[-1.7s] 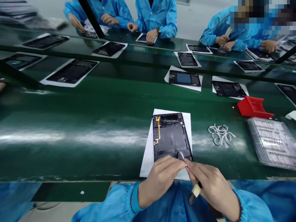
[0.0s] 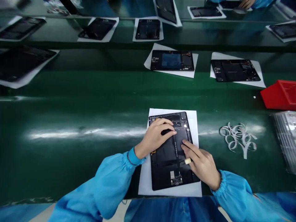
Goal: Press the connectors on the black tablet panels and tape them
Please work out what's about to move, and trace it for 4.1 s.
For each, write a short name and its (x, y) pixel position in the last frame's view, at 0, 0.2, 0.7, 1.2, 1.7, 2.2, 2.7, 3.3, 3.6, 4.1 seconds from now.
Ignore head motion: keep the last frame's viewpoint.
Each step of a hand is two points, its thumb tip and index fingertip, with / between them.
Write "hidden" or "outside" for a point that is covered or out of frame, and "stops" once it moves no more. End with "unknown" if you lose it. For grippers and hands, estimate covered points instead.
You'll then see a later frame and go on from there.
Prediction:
black tablet panel: (173, 150) (173, 150) (173, 150) (173, 150) (173, 150) (140, 133) (52, 44) stops
black tablet panel: (235, 70) (235, 70) (235, 70) (235, 70) (235, 70) (235, 70) (235, 70) (235, 70) (235, 70) (217, 69)
white paper sheet: (171, 152) (171, 152) (171, 152) (171, 152) (171, 152) (140, 141) (43, 43) stops
white paper sheet: (236, 70) (236, 70) (236, 70) (236, 70) (236, 70) (236, 70) (236, 70) (236, 70) (236, 70) (221, 68)
black tweezers with cream tape: (188, 161) (188, 162) (188, 161) (185, 155) (184, 148) (201, 138) (193, 137) (193, 136) (194, 135) (205, 127)
black flat ribbon cable: (176, 150) (176, 149) (176, 149) (176, 150) (176, 150) (151, 132) hidden hidden hidden hidden
left hand: (175, 132)/(175, 132) (175, 131)/(175, 132) (175, 131)/(174, 130) (165, 129)/(162, 120) (145, 167)/(151, 152) (120, 133)/(120, 122) (51, 41)/(23, 27) (179, 75)/(176, 69) (181, 69)/(178, 67) (190, 74)/(190, 76)
right hand: (190, 154)/(181, 147) (189, 154)/(181, 147) (189, 153)/(181, 147) (177, 150)/(175, 140) (178, 140)/(178, 135) (194, 130)/(192, 127) (190, 129)/(186, 126) (190, 127)/(185, 127) (191, 127)/(185, 129) (205, 120)/(198, 122)

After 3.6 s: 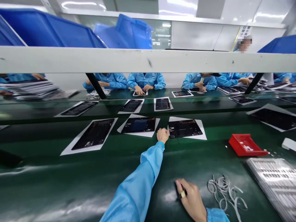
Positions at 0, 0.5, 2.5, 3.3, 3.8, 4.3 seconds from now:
black tablet panel: (185, 128) (185, 134) (160, 204) stops
white paper sheet: (187, 128) (187, 133) (158, 206) stops
black tweezers with cream tape: (183, 194) (192, 182) (205, 190) (190, 185) (191, 184) (191, 182)
left hand: (169, 128)/(167, 127) (174, 133)/(175, 134) unknown
right hand: (178, 184)/(175, 187) (189, 175)/(186, 176) (194, 177)/(187, 176) (178, 180)/(180, 182) (179, 179)/(180, 181) (178, 178)/(180, 178)

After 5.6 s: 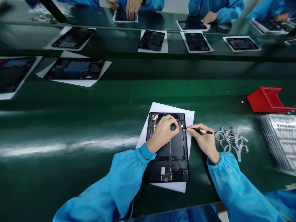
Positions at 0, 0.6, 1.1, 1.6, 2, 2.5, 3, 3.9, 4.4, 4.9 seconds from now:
black tweezers with cream tape: (201, 131) (198, 130) (198, 128) (210, 127) (220, 132) (190, 147) (182, 161) outside (202, 186) (244, 147)
white adhesive backing strip: hidden hidden hidden hidden hidden hidden hidden (177, 193) (182, 178) (230, 140)
black flat ribbon cable: (170, 151) (170, 151) (170, 151) (170, 151) (170, 151) (170, 151) (170, 157) (172, 182) (166, 193) (168, 169)
left hand: (177, 127)/(178, 128) (177, 127)/(179, 126) (177, 126)/(179, 126) (173, 128)/(175, 126) (171, 131)/(171, 132) (161, 157)/(163, 155) (167, 156)/(167, 158) (173, 216)/(183, 217) outside/(156, 218) unknown
right hand: (188, 129)/(189, 129) (185, 129)/(186, 129) (186, 128)/(186, 127) (200, 123)/(197, 124) (210, 126)/(197, 127) (180, 147)/(178, 140) (175, 160)/(172, 148) outside/(178, 208) (196, 179)/(188, 174) (236, 144)/(236, 141)

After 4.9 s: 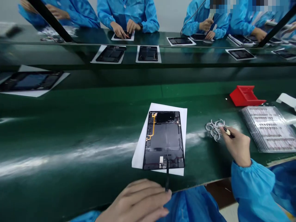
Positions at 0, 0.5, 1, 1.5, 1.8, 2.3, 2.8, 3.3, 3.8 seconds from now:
black tablet panel: (164, 139) (164, 139) (164, 139) (164, 139) (164, 139) (164, 139) (164, 139) (160, 135) (136, 80)
white paper sheet: (161, 139) (161, 139) (161, 139) (161, 139) (161, 139) (161, 139) (161, 139) (159, 139) (135, 82)
black tweezers with cream tape: (228, 132) (181, 146) (177, 150) (178, 150) (177, 161) (177, 136) (176, 133) (179, 133) (178, 131)
black flat ribbon cable: (167, 156) (167, 140) (167, 141) (167, 141) (168, 140) (168, 140) (168, 140) (162, 135) hidden
right hand: (221, 129)/(222, 129) (183, 141)/(178, 136) (182, 145)/(172, 139) (183, 145)/(172, 139) (178, 151)/(167, 147) (181, 132)/(167, 126) (182, 132)/(171, 123) (183, 132)/(175, 115) (184, 131)/(174, 117)

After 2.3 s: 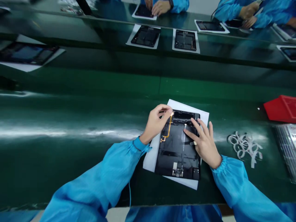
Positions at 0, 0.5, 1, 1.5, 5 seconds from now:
black tablet panel: (179, 144) (179, 144) (178, 140) (158, 70) (93, 57)
white paper sheet: (177, 144) (177, 144) (175, 144) (157, 72) (92, 62)
black flat ribbon cable: (183, 144) (183, 144) (178, 139) hidden hidden
left hand: (172, 112)/(171, 111) (161, 154)/(159, 138) (159, 135)/(157, 125) (147, 71)/(139, 65) (194, 145)/(192, 145)
right hand: (199, 139)/(185, 130) (200, 140)/(190, 127) (203, 140)/(200, 121) (203, 139)/(197, 122) unknown

